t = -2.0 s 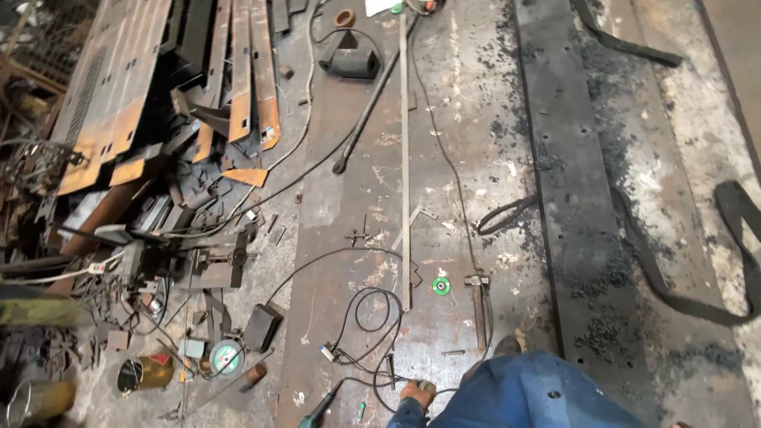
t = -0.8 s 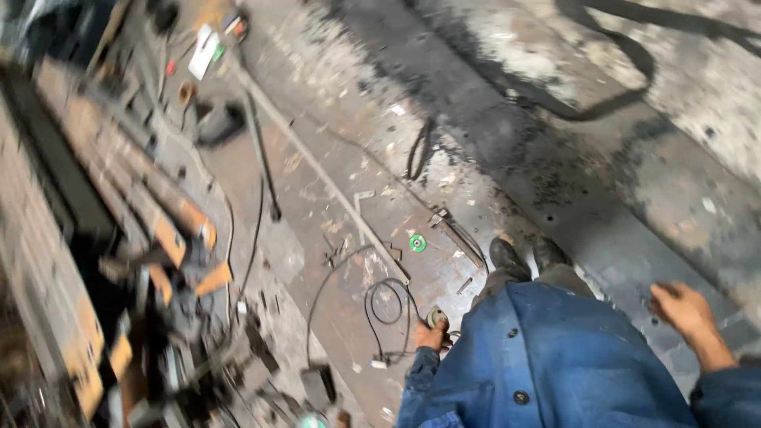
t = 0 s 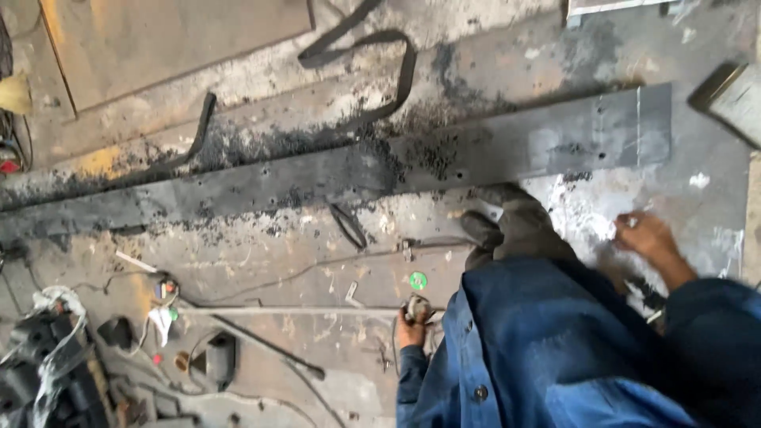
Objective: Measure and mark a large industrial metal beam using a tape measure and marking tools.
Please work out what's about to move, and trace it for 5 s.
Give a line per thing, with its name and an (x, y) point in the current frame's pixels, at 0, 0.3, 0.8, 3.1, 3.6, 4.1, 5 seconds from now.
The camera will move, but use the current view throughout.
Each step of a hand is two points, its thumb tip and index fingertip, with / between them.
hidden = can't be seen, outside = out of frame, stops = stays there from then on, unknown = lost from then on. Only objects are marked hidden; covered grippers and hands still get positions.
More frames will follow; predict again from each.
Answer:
round tape measure: (416, 310) (409, 298) (416, 321) hidden hidden (376, 291) (436, 311)
green paint marker with white tip: (623, 222) (616, 254) (604, 246) hidden hidden hidden hidden
left hand: (423, 308)/(410, 300) (412, 295)/(403, 294) (425, 320)/(410, 317) unknown
right hand: (615, 223)/(612, 222) (602, 253)/(602, 250) (588, 246)/(593, 244) (536, 142)/(539, 140) (533, 208)/(538, 205) (532, 233)/(537, 231) unknown

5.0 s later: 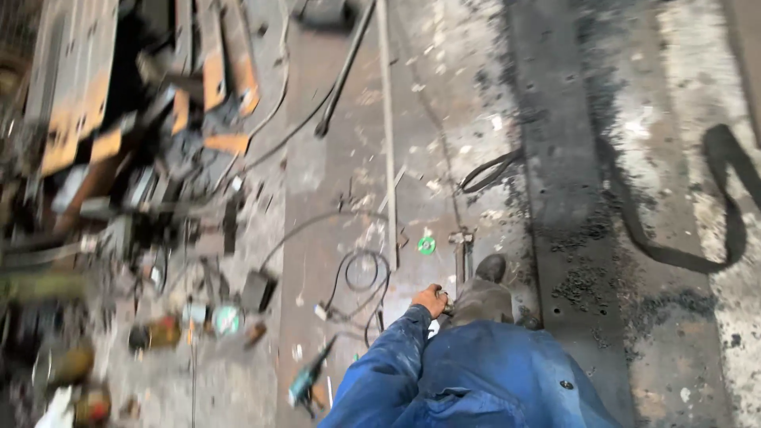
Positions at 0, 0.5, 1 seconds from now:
round tape measure: (442, 297) (422, 281) (408, 248)
left hand: (445, 295)/(439, 286) (425, 282)/(412, 271) (415, 253)/(403, 243)

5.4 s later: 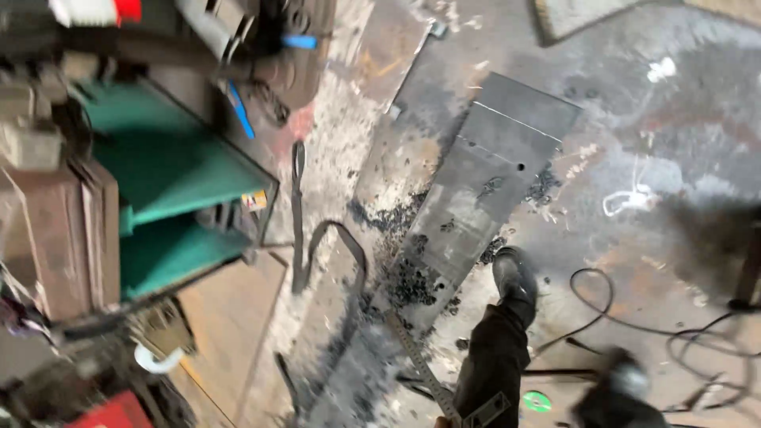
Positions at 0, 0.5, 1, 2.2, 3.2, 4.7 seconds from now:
steel try square: hidden (483, 321) (558, 225) (529, 91) (522, 94) (520, 96)
green paint marker with white tip: hidden hidden outside (491, 41) (469, 57) hidden

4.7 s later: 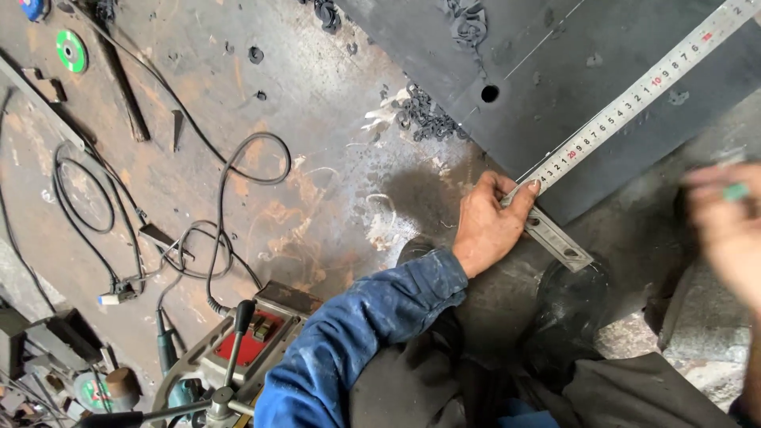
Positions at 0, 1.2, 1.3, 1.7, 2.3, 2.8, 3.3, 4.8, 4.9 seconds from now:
steel try square: (612, 119) (616, 121) (618, 121) (617, 122) (607, 123) (603, 124) (599, 128) (598, 120) (596, 121)
green paint marker with white tip: hidden (597, 246) (599, 246) (698, 223) (691, 167) (547, 173) (540, 175) outside outside
left hand: (535, 187)/(515, 198) (546, 200)/(538, 205) (546, 200)/(538, 206) (549, 199)/(538, 203) (547, 196)/(537, 201) (546, 199)/(536, 205) (547, 201)/(534, 211) (528, 201)/(520, 201) (529, 199)/(520, 203)

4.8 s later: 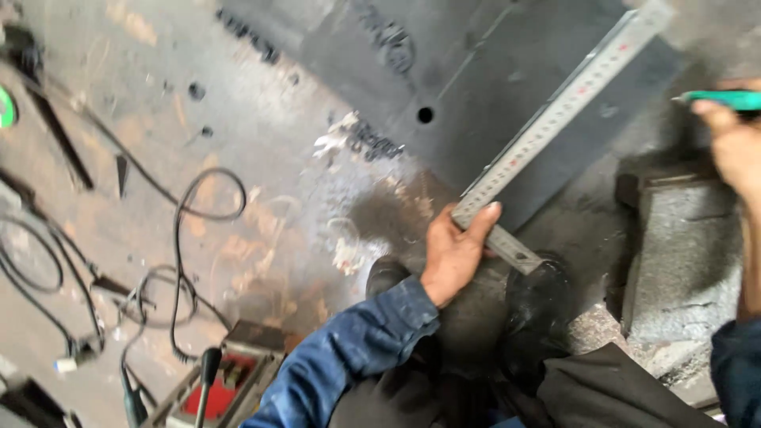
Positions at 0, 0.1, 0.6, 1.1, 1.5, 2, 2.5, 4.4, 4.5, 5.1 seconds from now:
steel try square: (547, 125) (546, 125) (549, 124) (548, 130) (550, 130) (548, 132) (551, 132) (562, 131) (578, 153) (598, 193)
green paint marker with white tip: (725, 100) (708, 103) (707, 108) (605, 144) (504, 180) (504, 182) (520, 169) hidden (753, 126) (626, 211)
left hand: (493, 208)/(485, 208) (493, 207)/(486, 211) (497, 205)/(489, 209) (504, 202)/(496, 207) (510, 203)/(499, 213) (512, 206)/(500, 215) (513, 206)/(501, 216) (511, 220)/(503, 219) (527, 238)/(518, 230) (590, 98)/(587, 81)
right hand: (717, 117)/(731, 107) (699, 113)/(714, 103) (693, 111)/(706, 102) unknown

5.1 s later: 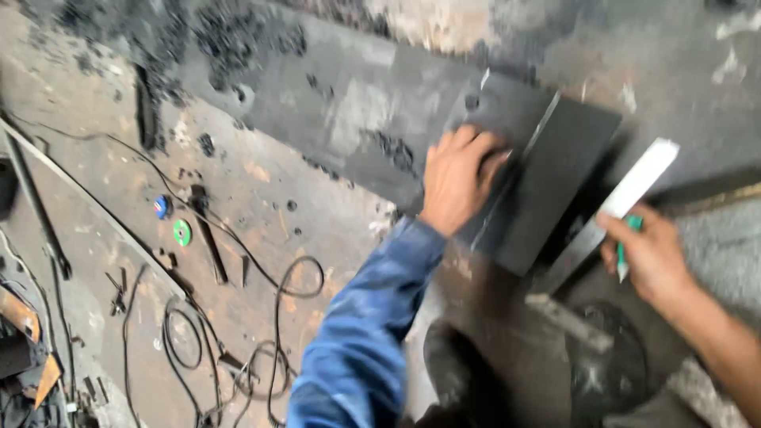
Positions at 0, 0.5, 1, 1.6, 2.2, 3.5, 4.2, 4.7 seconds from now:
steel try square: (594, 232) (581, 255) (578, 261) (579, 265) (579, 263) (575, 268) stops
green paint marker with white tip: (627, 244) (615, 252) (616, 255) (617, 260) (616, 258) (611, 260) stops
left hand: (507, 159)/(503, 149) (551, 99)/(555, 90) (546, 100)/(553, 91) (547, 99)/(550, 95) (546, 102)/(551, 95) (525, 121)/(550, 102) stops
right hand: (603, 217)/(602, 217) (587, 243)/(584, 247) (589, 250)/(587, 255) (591, 253)/(588, 259) (590, 252)/(587, 259) (587, 255)/(584, 261) stops

